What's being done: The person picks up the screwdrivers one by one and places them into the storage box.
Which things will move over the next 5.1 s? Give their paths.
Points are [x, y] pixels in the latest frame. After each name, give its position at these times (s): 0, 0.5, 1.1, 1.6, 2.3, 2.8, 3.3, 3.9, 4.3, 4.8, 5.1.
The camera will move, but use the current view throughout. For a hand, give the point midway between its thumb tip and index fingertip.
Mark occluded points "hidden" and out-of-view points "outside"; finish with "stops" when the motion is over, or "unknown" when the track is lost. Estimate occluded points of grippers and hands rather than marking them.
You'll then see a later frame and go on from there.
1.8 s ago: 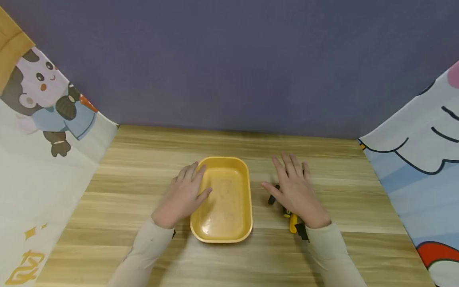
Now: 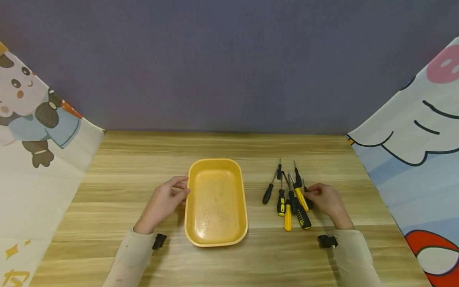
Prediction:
small black screwdriver: [308, 197] [308, 198] [307, 196] [287, 180] [231, 172] [209, 179] [205, 192] [198, 195] stops
right hand: [310, 193] [310, 194] [310, 190] [290, 177] [232, 167] [207, 176] [203, 187] [206, 181] [225, 174] [272, 175] [298, 167]

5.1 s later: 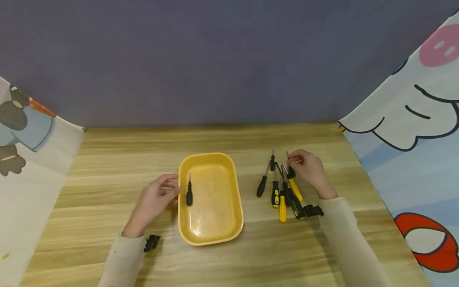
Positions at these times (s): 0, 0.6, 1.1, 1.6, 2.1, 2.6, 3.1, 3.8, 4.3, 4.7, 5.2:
small black screwdriver: [290, 167] [290, 165] [289, 162] [279, 159] [257, 165] [230, 171] [204, 179] [195, 187] [225, 182] stops
right hand: [291, 159] [293, 163] [294, 160] [283, 155] [261, 160] [233, 165] [205, 173] [194, 182] [196, 180] [200, 174] [239, 170]

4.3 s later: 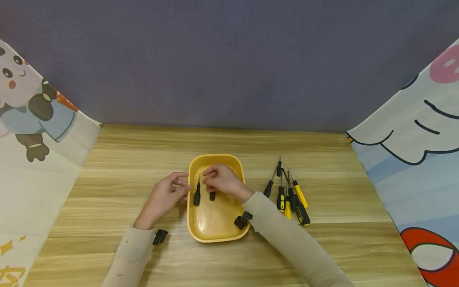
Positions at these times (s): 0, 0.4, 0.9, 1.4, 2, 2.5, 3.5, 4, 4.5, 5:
yellow-handled screwdriver: [298, 191] [298, 191] [298, 191] [298, 191] [298, 191] [302, 193] [295, 186] [270, 178] [233, 170] [212, 180]
right hand: [204, 179] [209, 173] [247, 171] [288, 177] [304, 184] [305, 191] [297, 181] [270, 172] [234, 166] [211, 176]

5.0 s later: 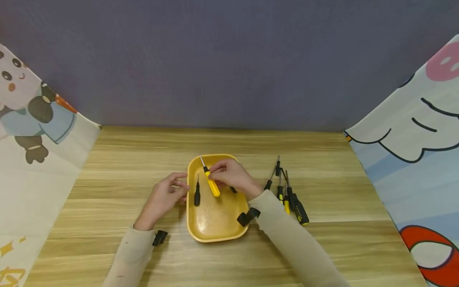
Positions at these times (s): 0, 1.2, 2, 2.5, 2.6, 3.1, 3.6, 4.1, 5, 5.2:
yellow-handled screwdriver: [210, 179] [204, 193] stops
large black screwdriver with yellow dots: [297, 205] [297, 205] [297, 205] [297, 205] [297, 205] [297, 204] [297, 203] [298, 202] [282, 193] [274, 189]
right hand: [209, 176] [209, 177] [277, 178] [302, 193] [303, 195] [300, 201] [300, 201] [302, 198] [287, 189] [278, 186]

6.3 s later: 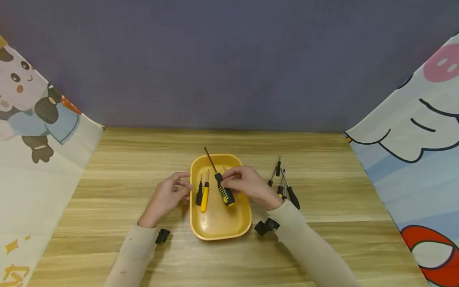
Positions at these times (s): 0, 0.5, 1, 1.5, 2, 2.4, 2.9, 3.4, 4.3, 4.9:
large black screwdriver with yellow dots: [222, 185] [219, 192] [217, 199] [209, 204] stops
medium black screwdriver: [291, 194] [291, 194] [291, 194] [291, 194] [291, 194] [291, 194] [291, 194] [292, 194] [292, 194] [283, 187]
right hand: [223, 182] [220, 191] [220, 195] [225, 190] [263, 181] [285, 180] [298, 186] [295, 190] [294, 190] [285, 182]

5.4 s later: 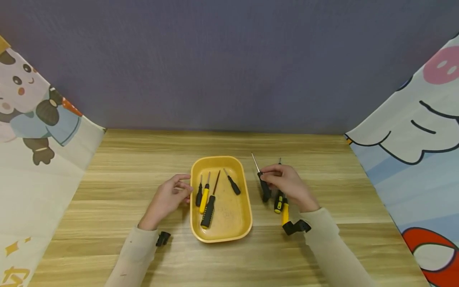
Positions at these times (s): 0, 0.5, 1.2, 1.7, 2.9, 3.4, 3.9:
medium black screwdriver: [262, 181] [232, 177] [213, 185] [206, 193] [202, 196] stops
right hand: [263, 174] [233, 172] [212, 182] [207, 188] [241, 173] [277, 183] [291, 201]

